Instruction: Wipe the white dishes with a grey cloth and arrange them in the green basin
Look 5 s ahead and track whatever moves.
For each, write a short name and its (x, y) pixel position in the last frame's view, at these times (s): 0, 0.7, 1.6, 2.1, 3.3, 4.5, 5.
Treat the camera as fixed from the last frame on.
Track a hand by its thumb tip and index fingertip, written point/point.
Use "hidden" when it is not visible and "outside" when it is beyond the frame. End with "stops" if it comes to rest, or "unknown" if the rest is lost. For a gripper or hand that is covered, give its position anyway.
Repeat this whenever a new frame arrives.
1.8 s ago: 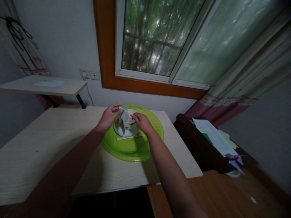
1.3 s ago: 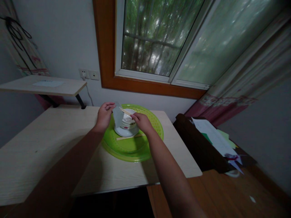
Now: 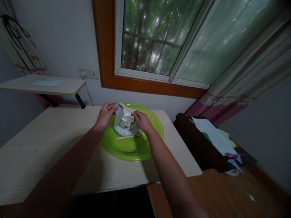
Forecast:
grey cloth: (118, 116) (121, 119) (121, 119) (120, 120) (120, 119) (108, 112) (109, 112)
pair of wooden chopsticks: (129, 110) (127, 111) (127, 112) (126, 112) (127, 112) (126, 139) (130, 141)
left hand: (118, 107)/(115, 104) (122, 109)/(119, 105) (122, 109)/(119, 104) (122, 110)/(117, 105) (121, 108)/(116, 104) (103, 103)/(99, 103) (105, 103)/(100, 103)
right hand: (133, 114)/(131, 117) (131, 116)/(130, 118) (131, 116)/(129, 118) (131, 116)/(129, 118) (131, 117)/(129, 118) (131, 140)/(129, 140) (136, 141)/(133, 141)

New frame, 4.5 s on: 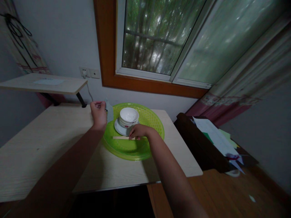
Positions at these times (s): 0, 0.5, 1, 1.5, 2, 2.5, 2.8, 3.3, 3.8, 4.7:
grey cloth: (109, 111) (110, 111) (111, 111) (111, 112) (112, 112) (112, 112) (112, 112) (112, 112) (113, 112) (126, 120)
left hand: (104, 102)/(99, 103) (106, 102)/(101, 103) (107, 103)/(102, 103) (108, 103)/(103, 103) (109, 104)/(104, 103) (109, 103)/(105, 103) (109, 104)/(105, 103) (109, 104)/(105, 103) (111, 104)/(107, 103) (125, 113)/(122, 108)
right hand: (131, 140)/(130, 140) (136, 140)/(134, 140) (133, 142)/(133, 142) (131, 143)/(125, 141) (126, 147)/(114, 139) (127, 145)/(117, 141) (125, 143)/(124, 144) (128, 140)/(131, 145) (127, 133)/(129, 137) (132, 113)/(132, 112)

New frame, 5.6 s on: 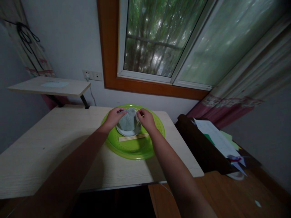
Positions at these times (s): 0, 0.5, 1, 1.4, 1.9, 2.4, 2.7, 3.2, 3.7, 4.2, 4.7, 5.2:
grey cloth: (129, 120) (113, 107) (103, 122) (95, 133) (118, 138) (118, 138) (118, 138) (118, 138) (112, 137) (114, 139) (119, 141) (119, 141)
pair of wooden chopsticks: (133, 138) (133, 138) (133, 138) (133, 138) (134, 138) (144, 135) (149, 134) (148, 134) (148, 134) (148, 134) (150, 133) (152, 133)
pair of wooden chopsticks: (133, 136) (133, 136) (133, 136) (133, 136) (134, 137) (144, 133) (148, 132) (148, 132) (148, 132) (148, 132) (150, 132) (152, 131)
green plastic basin: (134, 131) (134, 131) (134, 131) (134, 131) (135, 132) (146, 128) (151, 127) (152, 126) (152, 126) (152, 126) (154, 126) (156, 125)
stack of white bowls on a plate: (130, 124) (130, 124) (130, 121) (128, 123) (129, 123) (139, 121) (144, 120) (144, 120) (144, 120) (144, 120) (146, 120) (147, 119)
left hand: (127, 112)/(126, 111) (109, 100)/(106, 100) unknown
right hand: (137, 113)/(137, 114) (140, 122)/(140, 116) (136, 129)/(136, 122) (136, 131)/(134, 123) (150, 124)/(150, 126) (161, 121)/(160, 123) (165, 120)/(163, 120) (160, 126)/(154, 123) (105, 148)/(107, 135) (111, 143)/(113, 133) (112, 144)/(114, 137) (114, 152)/(115, 140)

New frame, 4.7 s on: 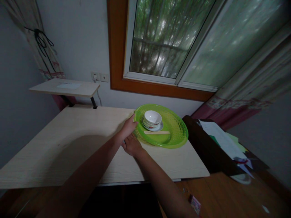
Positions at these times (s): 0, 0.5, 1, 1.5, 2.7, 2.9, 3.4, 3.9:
grey cloth: (127, 140) (128, 140) (125, 128) (109, 134) (118, 133) (119, 132) (112, 117) (120, 131)
left hand: (138, 122)/(138, 114) (114, 121)/(114, 117) (89, 128)/(88, 123) (89, 128)/(89, 123) (100, 129)/(103, 124) (121, 140)/(124, 135) (117, 124)/(118, 120) (120, 140)/(124, 136)
right hand: (120, 143)/(122, 136) (122, 150)/(123, 139) (119, 134)/(121, 128) (102, 144)/(103, 134) (122, 136)/(119, 129) (132, 138)/(128, 133) (137, 137)/(133, 135) (138, 138)/(133, 134)

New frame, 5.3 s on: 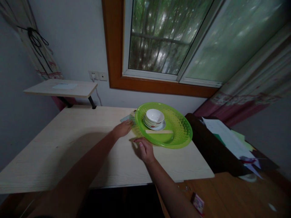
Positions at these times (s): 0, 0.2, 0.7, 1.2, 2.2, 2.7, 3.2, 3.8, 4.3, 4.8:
grey cloth: (128, 121) (122, 126) (133, 142) (101, 131) (93, 138) (122, 126) (91, 118) (131, 125) (128, 144) (129, 123)
left hand: (131, 128)/(134, 125) (124, 134)/(128, 130) (133, 154)/(139, 148) (103, 140)/(107, 134) (96, 148)/(99, 141) (125, 133)/(127, 130) (98, 121)/(98, 119) (136, 133)/(139, 130) (124, 156)/(132, 151) (134, 131)/(137, 130)
right hand: (140, 143)/(134, 143) (141, 144)/(135, 144) (141, 146)/(136, 144) (140, 144)/(135, 144) (141, 142)/(137, 147) (140, 141)/(137, 148) (143, 142)/(139, 149) (149, 143)/(142, 148) (145, 144)/(140, 151) (143, 145)/(140, 151)

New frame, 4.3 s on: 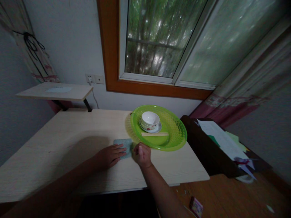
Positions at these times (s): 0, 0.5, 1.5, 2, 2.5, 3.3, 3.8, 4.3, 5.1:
grey cloth: (123, 148) (125, 126) (129, 145) (120, 152) (130, 149) (108, 134) (110, 144) (112, 123) (101, 147)
left hand: (119, 160)/(127, 154) (130, 134)/(133, 133) (102, 142)/(103, 134) (100, 141)/(103, 134) (104, 143)/(109, 135) (111, 140)/(113, 133) (109, 152)/(115, 145) (120, 129)/(120, 123) (103, 157)/(107, 147)
right hand: (139, 147)/(135, 154) (138, 148)/(135, 154) (123, 154)/(125, 142) (112, 167)/(113, 150) (125, 160)/(124, 146) (148, 154)/(143, 159) (146, 153)/(142, 159) (142, 157)/(141, 163) (141, 156)/(140, 162)

